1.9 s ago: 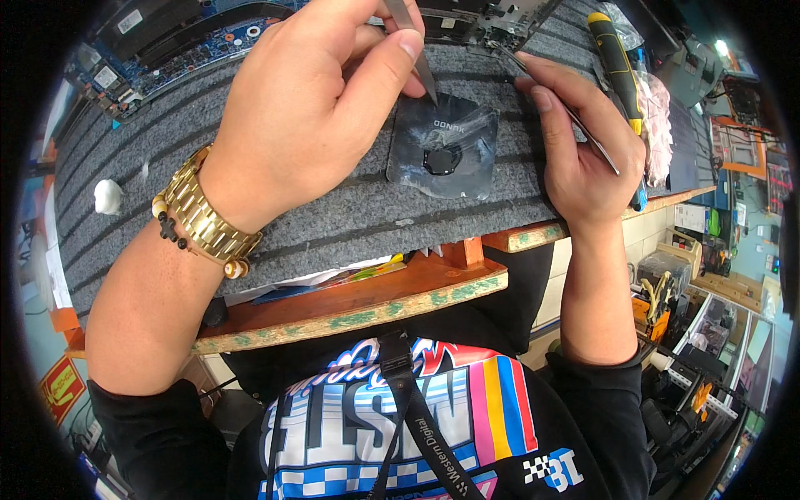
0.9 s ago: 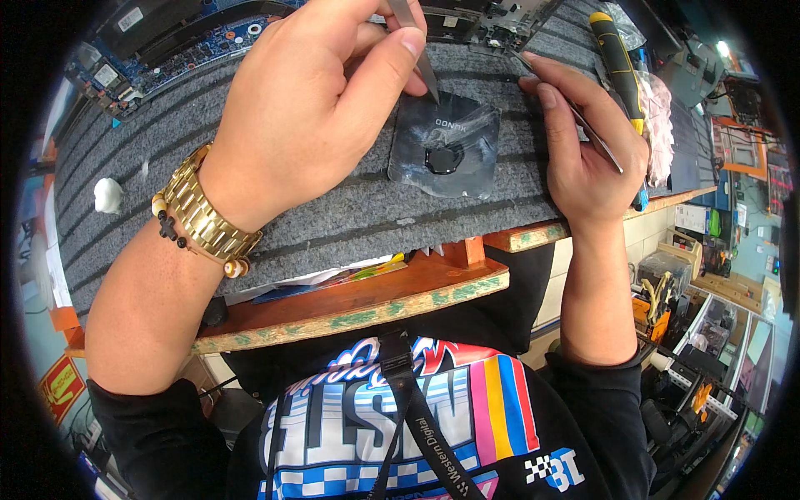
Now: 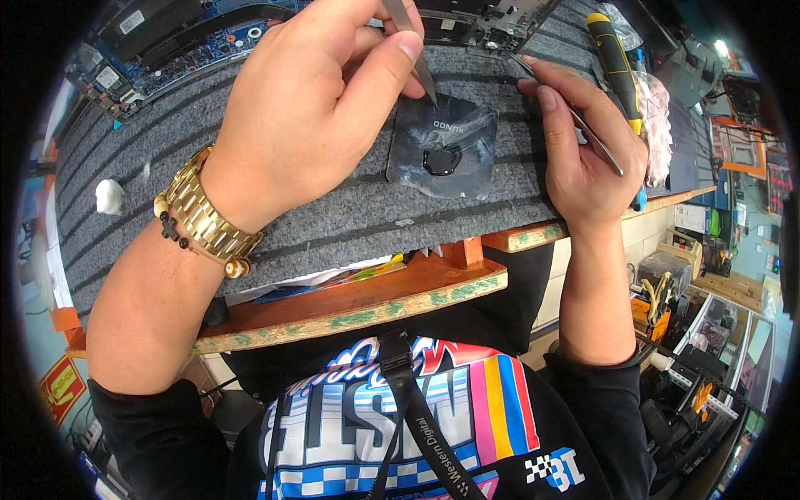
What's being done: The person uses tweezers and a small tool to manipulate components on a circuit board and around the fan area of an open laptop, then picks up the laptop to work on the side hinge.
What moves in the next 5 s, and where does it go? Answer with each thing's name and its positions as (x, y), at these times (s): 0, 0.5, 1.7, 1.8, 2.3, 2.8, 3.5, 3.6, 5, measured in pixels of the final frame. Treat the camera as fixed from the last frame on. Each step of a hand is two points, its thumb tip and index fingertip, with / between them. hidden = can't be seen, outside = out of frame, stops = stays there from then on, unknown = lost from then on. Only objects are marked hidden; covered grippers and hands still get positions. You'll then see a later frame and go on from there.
silver pointed tweezers: (571, 110) (573, 109) (572, 109) (570, 107) (571, 107) (622, 134) (577, 39) (559, 22) (541, 33)
right hand: (539, 88)/(539, 68) (544, 89)/(542, 68) (540, 87)/(540, 68) (538, 87)/(538, 68) (540, 87)/(540, 66) (675, 121)/(637, 113) (555, 43)/(527, 33) (543, 27)/(540, 42) (521, 52)/(574, 76)

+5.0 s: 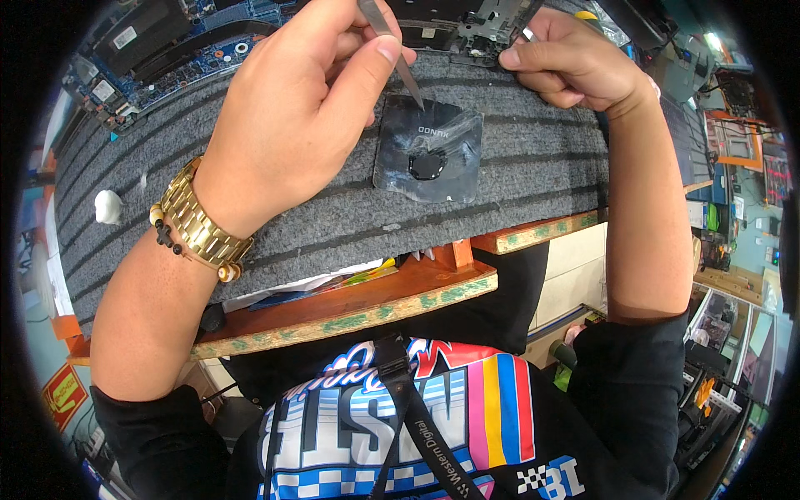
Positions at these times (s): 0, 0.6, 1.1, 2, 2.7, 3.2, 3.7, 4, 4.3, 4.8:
dark grey metal tweezers: (394, 52) (394, 52) (395, 51) (393, 51) (395, 50) (394, 51) (380, 38) (362, 44) (576, 135) (615, 148)
silver pointed tweezers: (526, 34) (525, 34) (525, 32) (526, 33) (527, 34) (536, 29) (643, 172) (673, 172) (668, 179) (646, 146)
left hand: (402, 36)/(399, 44) (411, 34)/(404, 41) (403, 38)/(396, 45) (397, 37)/(391, 44) (403, 36)/(396, 46) (390, 38)/(384, 46) (366, 28)/(376, 27) outside/(367, 12) (622, 79)/(576, 121) (633, 170)/(625, 175)
right hand: (507, 54)/(561, 76) (505, 55)/(562, 77) (504, 56)/(556, 77) (505, 57)/(559, 77) (503, 56)/(559, 82) (518, 40)/(508, 37) (680, 118)/(638, 90) (703, 208)/(684, 174) (666, 201)/(664, 177) (648, 147)/(645, 151)

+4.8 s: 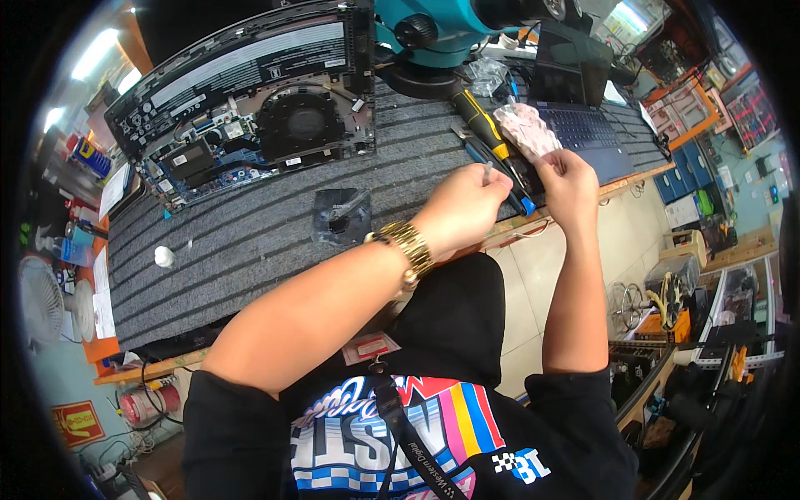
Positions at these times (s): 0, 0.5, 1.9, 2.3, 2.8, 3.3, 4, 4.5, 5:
dark grey metal tweezers: (489, 174) (484, 168) (501, 168) (455, 161) (381, 155) (298, 155) stops
silver pointed tweezers: (540, 159) (541, 192) (533, 215) (535, 219) (497, 203) (418, 158) (440, 182) (410, 176) (400, 182)
pink crumpled cloth: (528, 132) (523, 158) (521, 158) (516, 150) stops
left hand: (507, 182)/(511, 190) (503, 176)/(505, 176) (516, 180)/(513, 188) (514, 169)/(512, 175) (388, 131)/(418, 160) (306, 156)/(315, 158) (312, 161)/(325, 160) stops
right hand: (539, 160)/(544, 164) (543, 191)/(540, 197) (541, 207)/(530, 215) (544, 214)/(532, 223) (509, 216)/(501, 204) (427, 172)/(421, 157) (411, 179)/(415, 164) (397, 174)/(395, 161) (392, 178)/(390, 167)

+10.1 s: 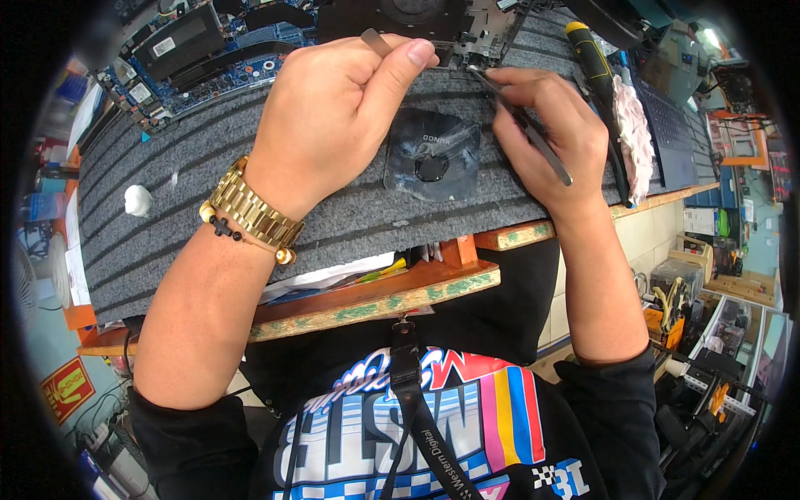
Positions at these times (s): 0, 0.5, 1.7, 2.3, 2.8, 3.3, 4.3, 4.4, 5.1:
silver pointed tweezers: (522, 122) (523, 122) (525, 120) (546, 117) (546, 107) (533, 110) stops
right hand: (501, 107)/(512, 97) (503, 108)/(511, 99) (503, 109)/(513, 97) (510, 103)/(515, 90) (505, 87)/(507, 76) (497, 88)/(494, 76) stops

